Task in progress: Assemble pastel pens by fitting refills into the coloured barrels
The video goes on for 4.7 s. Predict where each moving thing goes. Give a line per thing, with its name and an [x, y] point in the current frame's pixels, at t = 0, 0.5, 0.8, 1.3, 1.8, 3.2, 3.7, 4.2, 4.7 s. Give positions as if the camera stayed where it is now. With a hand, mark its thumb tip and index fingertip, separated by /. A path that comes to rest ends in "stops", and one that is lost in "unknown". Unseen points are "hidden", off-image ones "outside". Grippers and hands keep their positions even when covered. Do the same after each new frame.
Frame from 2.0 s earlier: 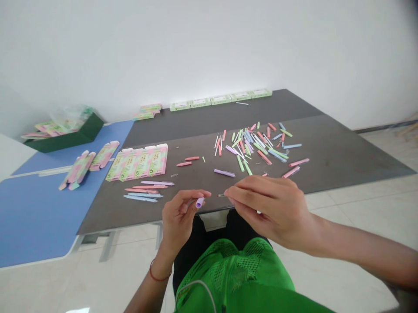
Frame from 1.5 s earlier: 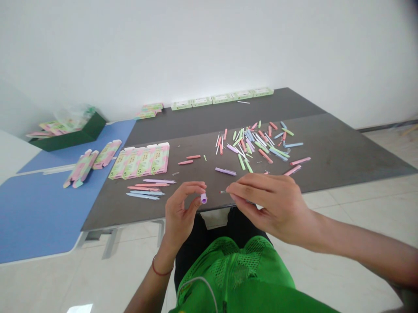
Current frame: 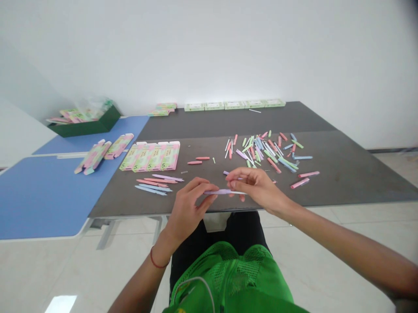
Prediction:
purple pen front barrel: [217, 192] [218, 192] [216, 193] hidden hidden [197, 190] stops
white pen refill: [236, 192] [234, 191] [228, 193] [227, 194] [213, 193] stops
purple pen rear barrel with clip: [228, 174] [230, 175] [232, 176] [234, 177] [232, 174] [255, 193] stops
left hand: [216, 195]/[220, 192] [219, 195]/[222, 193] [219, 197]/[223, 194] [220, 199]/[218, 199] [208, 192]/[209, 192] [236, 211]/[228, 220] [236, 211]/[226, 220] [236, 213]/[226, 222] [238, 214]/[227, 223]
right hand: [227, 185]/[226, 182] [221, 181]/[215, 177] [220, 182]/[214, 176] [221, 169]/[222, 175] [237, 176]/[236, 177] [268, 211]/[268, 216] [264, 210]/[270, 218] stops

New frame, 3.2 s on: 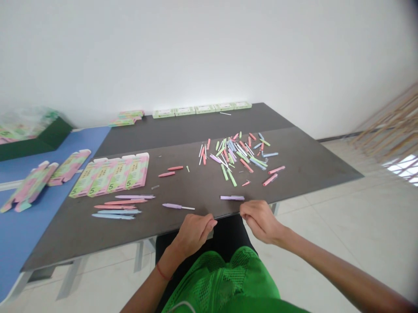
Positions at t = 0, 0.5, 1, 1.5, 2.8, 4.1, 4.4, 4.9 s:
purple pen rear barrel with clip: [233, 198] [233, 198] [233, 198] [233, 198] [233, 198] [233, 198] [229, 198] [223, 194]
right hand: [245, 215]/[245, 221] [242, 214]/[248, 222] [242, 216]/[248, 223] [243, 217]/[249, 225] [242, 219]/[247, 225] [243, 216]/[249, 224] [235, 204]/[231, 200] [228, 196]/[223, 195]

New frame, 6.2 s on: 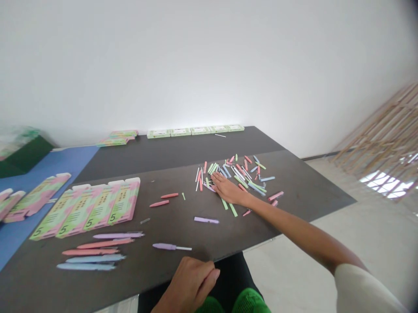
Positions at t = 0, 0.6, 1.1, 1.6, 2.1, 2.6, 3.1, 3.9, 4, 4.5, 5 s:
purple pen rear barrel with clip: [206, 220] [206, 220] [206, 220] [206, 220] [206, 220] [205, 220] [211, 246] [202, 255] [201, 255] [201, 253] [204, 256]
small lilac pen plunger: hidden hidden hidden hidden [217, 241] [185, 246] [186, 280] [185, 283] [185, 285] [187, 286] [188, 279]
left hand: [217, 272]/[207, 289] [215, 272]/[206, 290] [216, 271]/[206, 288] [215, 249]/[212, 263] [217, 246]/[222, 244] [183, 253]/[184, 254] [174, 301]/[182, 298] [175, 306]/[181, 304] [175, 305]/[181, 304] [175, 306]/[182, 308] [176, 302]/[184, 300]
right hand: [213, 186]/[210, 178] [237, 172]/[229, 171] [222, 163]/[223, 159] [221, 179]/[222, 179] [218, 252]/[220, 241] [205, 223]/[202, 221] [208, 253]/[206, 246] [202, 262]/[198, 258] stops

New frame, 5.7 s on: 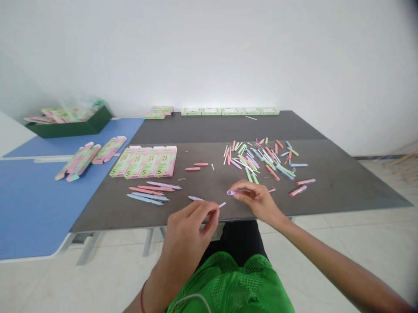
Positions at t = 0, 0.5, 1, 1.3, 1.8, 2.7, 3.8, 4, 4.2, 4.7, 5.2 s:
purple pen rear barrel with clip: [231, 192] [229, 182] [228, 182] [234, 178] [242, 193] [236, 196] [232, 204] [232, 203] [231, 203] [230, 184] [235, 179]
small lilac pen plunger: [222, 205] [218, 193] [217, 185] [218, 182] [235, 198] hidden hidden hidden hidden hidden hidden
left hand: [215, 211]/[220, 212] [214, 191]/[215, 192] [213, 186]/[214, 188] [211, 188]/[216, 189] [223, 210]/[230, 205] [227, 207]/[235, 201] [234, 207]/[237, 202] [233, 207]/[237, 203] [232, 206]/[236, 202] [226, 192]/[225, 189] [234, 190]/[230, 183]
right hand: [234, 195]/[230, 193] [231, 182]/[226, 183] [235, 182]/[228, 183] [238, 180]/[233, 179] [242, 193]/[238, 191] [239, 197]/[232, 194] [231, 203]/[227, 193] [232, 203]/[227, 192] [230, 208]/[224, 192] [241, 179]/[241, 170] [245, 170]/[244, 165]

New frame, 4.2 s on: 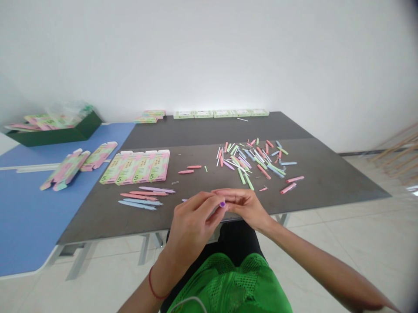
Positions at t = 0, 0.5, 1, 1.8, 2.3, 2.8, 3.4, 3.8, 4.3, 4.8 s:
purple pen rear barrel with clip: [222, 204] [222, 185] [226, 180] [224, 180] [228, 176] [232, 173] [229, 176] [233, 171] [234, 199] [231, 201]
small lilac pen plunger: hidden hidden hidden hidden hidden hidden hidden [223, 183] [218, 184] [215, 186]
left hand: [223, 207]/[227, 203] [219, 193]/[217, 191] [226, 191]/[222, 185] [225, 189]/[224, 185] [226, 189]/[224, 185] [226, 188]/[225, 183] [227, 189]/[226, 184] [223, 187]/[223, 184] [219, 188]/[220, 184] [218, 189]/[219, 180]
right hand: [222, 209]/[216, 194] [232, 179]/[232, 171] [235, 171]/[234, 166] [234, 174]/[226, 170] [234, 166]/[235, 158] [239, 161]/[240, 155] [234, 164]/[236, 157] [241, 159]/[243, 155] [223, 186]/[220, 182] [225, 186]/[223, 184]

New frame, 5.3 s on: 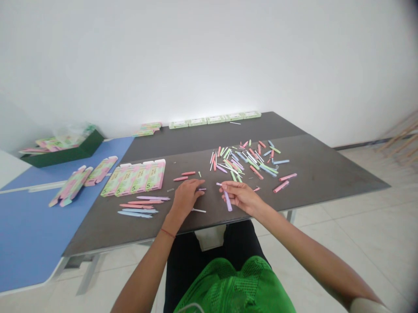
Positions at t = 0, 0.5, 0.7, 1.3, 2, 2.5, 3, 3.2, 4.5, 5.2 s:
purple pen front barrel: hidden hidden hidden hidden hidden [191, 209] [192, 204] [190, 210] [194, 218] [189, 204]
white pen refill: [199, 210] [199, 210] [199, 210] hidden hidden [199, 210] [207, 202] [208, 206] [213, 212] [201, 198]
purple pen rear barrel with clip: [228, 201] [224, 209] [225, 193] [223, 192] [219, 192] [222, 194] [225, 195] [228, 198] [223, 204] [214, 186]
small lilac pen plunger: [219, 184] [215, 191] [211, 190] [218, 199] hidden hidden hidden hidden hidden hidden
left hand: [205, 190]/[207, 183] [214, 193]/[219, 192] [210, 196]/[214, 194] [215, 207]/[217, 204] [215, 199]/[217, 192] [190, 207]/[196, 197] [188, 208]/[192, 202] [184, 215]/[190, 206] [184, 224]/[194, 211] [199, 206]/[197, 196]
right hand: [221, 188]/[221, 185] [217, 193]/[216, 190] [222, 183]/[225, 183] [219, 184]/[222, 184] [219, 185]/[222, 185] [222, 186]/[224, 185] [224, 190]/[226, 187] [223, 191]/[225, 188] [219, 194]/[220, 192] [215, 174]/[220, 173]

